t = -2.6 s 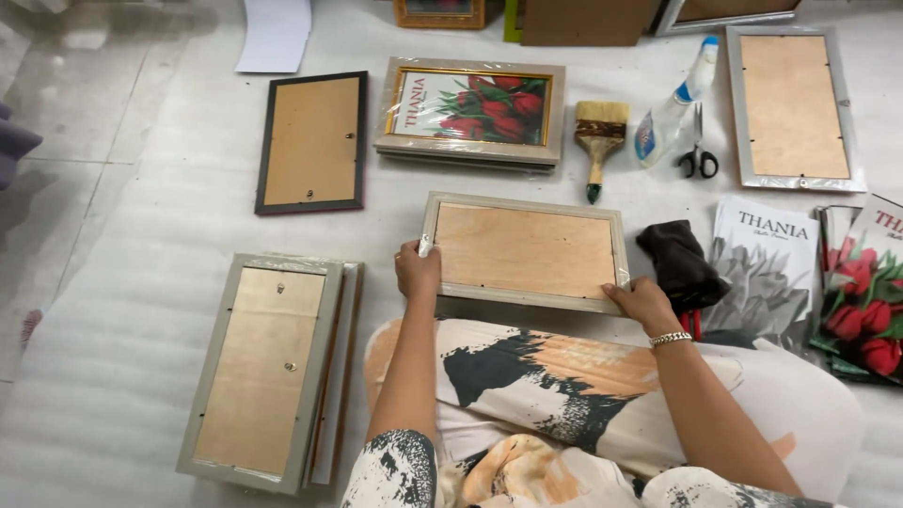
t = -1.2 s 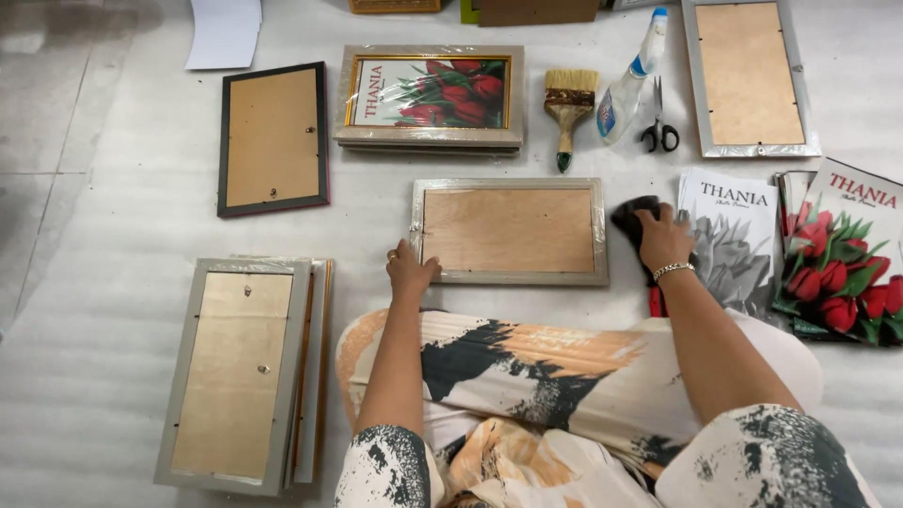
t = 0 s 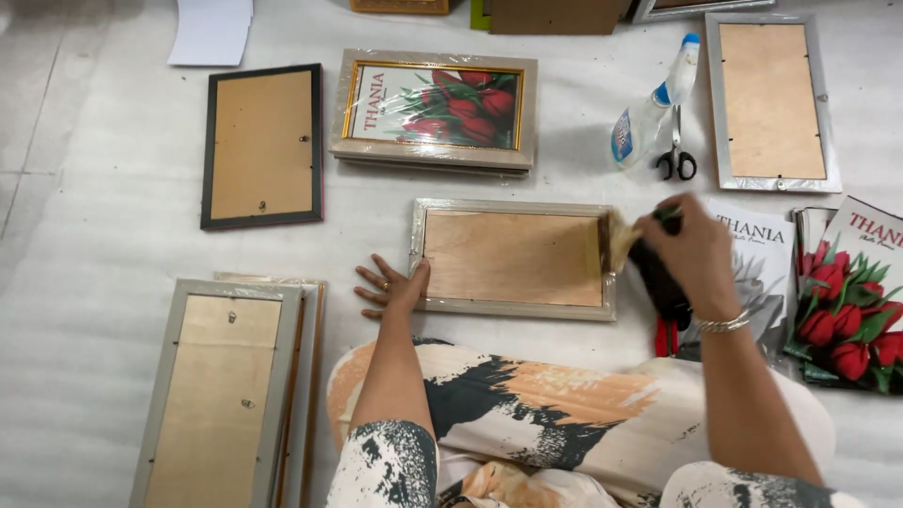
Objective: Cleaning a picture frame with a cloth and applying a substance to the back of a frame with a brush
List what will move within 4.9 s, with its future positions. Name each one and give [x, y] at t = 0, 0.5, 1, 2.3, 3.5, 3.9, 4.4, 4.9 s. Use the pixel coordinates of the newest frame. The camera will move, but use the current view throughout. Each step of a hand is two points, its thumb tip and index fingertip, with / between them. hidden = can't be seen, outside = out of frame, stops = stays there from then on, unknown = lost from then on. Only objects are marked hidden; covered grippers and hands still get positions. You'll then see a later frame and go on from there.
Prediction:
wide paintbrush with green-tipped handle: [635, 233] [655, 235] [650, 193] [630, 288] [551, 292] [572, 288] [488, 283] [518, 274]
left hand: [427, 260]/[373, 258] [428, 256]/[373, 255] [430, 257]/[375, 256] [428, 260]/[373, 258] [396, 251]/[376, 259] [360, 265]/[362, 266] [347, 269]/[348, 266] [361, 266]/[360, 263]
right hand: [640, 222]/[660, 211] [631, 232]/[633, 218] [631, 193]/[641, 185] [620, 306]/[606, 289] [546, 303]/[546, 293] [560, 301]/[569, 287] [486, 297]/[485, 286] [515, 280]/[510, 263]

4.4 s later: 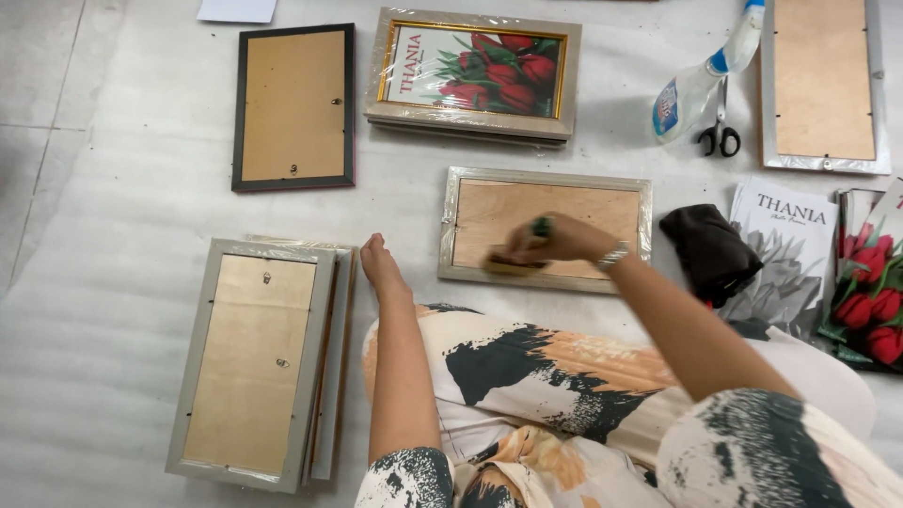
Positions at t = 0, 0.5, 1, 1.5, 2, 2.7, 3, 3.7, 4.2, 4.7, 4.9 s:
wide paintbrush with green-tipped handle: [519, 250] [554, 239] [497, 189] [488, 193] [471, 184] [562, 173] [484, 189] [541, 175] [555, 182] [601, 187] [489, 179]
left hand: [375, 234]/[374, 232] [388, 232]/[385, 230] [396, 231]/[395, 228] [398, 231]/[398, 227] [435, 235]/[414, 227] [456, 250]/[427, 232] [455, 248]/[428, 230] [453, 243]/[428, 227] [454, 242]/[429, 227] [453, 240]/[428, 227] [448, 235]/[428, 227]
right hand: [516, 264]/[514, 254] [549, 246]/[543, 230] [481, 193]/[485, 182] [472, 186]/[478, 178] [471, 191]/[462, 173] [565, 188]/[558, 171] [485, 202]/[477, 186] [541, 192]/[540, 172] [550, 196]/[544, 180] [597, 200]/[599, 174] [486, 195]/[488, 173]

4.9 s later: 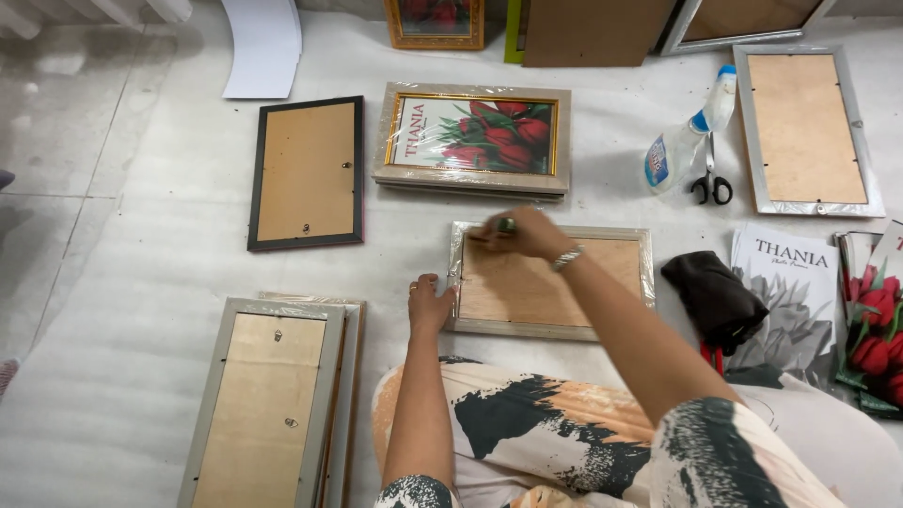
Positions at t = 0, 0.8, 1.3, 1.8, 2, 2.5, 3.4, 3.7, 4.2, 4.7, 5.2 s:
wide paintbrush with green-tipped handle: [492, 234] [487, 291] [490, 291] [488, 280] [505, 206] [535, 298] [669, 229] [666, 261] [602, 246] [504, 237] [638, 257]
left hand: [454, 289]/[435, 281] [409, 270]/[415, 270] [408, 272]/[413, 270] [409, 274]/[414, 270] stops
right hand: [490, 250]/[491, 229] [481, 270]/[487, 264] [482, 275]/[487, 270] [481, 265]/[489, 262] [488, 209]/[495, 199] [535, 308]/[528, 296] [652, 238]/[664, 228] [651, 261]/[671, 257] [585, 240]/[602, 239] [500, 235]/[504, 224] [627, 246]/[637, 247]

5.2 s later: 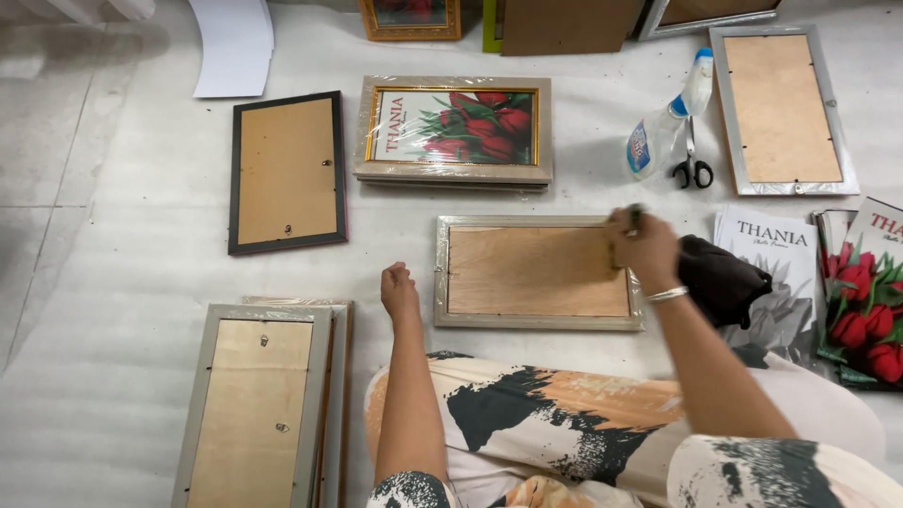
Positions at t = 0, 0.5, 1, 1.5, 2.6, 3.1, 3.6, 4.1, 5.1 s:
wide paintbrush with green-tipped handle: [622, 237] [473, 253] [604, 293] [474, 287] [557, 273] [492, 267] [605, 243] [477, 225] [459, 256]
right hand: [611, 226]/[621, 227] [464, 253]/[464, 240] [598, 292]/[601, 277] [471, 289]/[471, 278] [549, 271]/[559, 266] [493, 272]/[487, 256] [596, 239]/[600, 230] [480, 228]/[478, 210] [458, 258]/[455, 249]

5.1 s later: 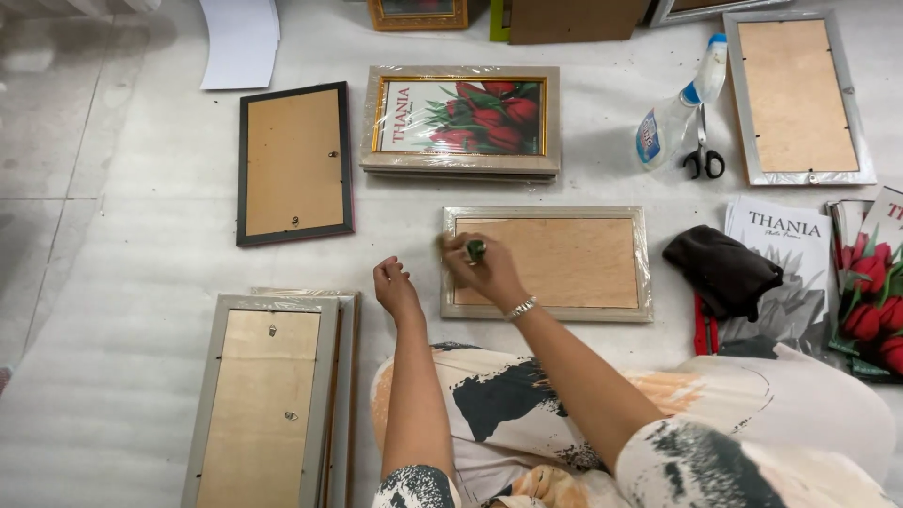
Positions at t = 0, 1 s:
wide paintbrush with green-tipped handle: [461, 251] [449, 295]
right hand: [460, 252]/[458, 244] [444, 302]/[444, 288]

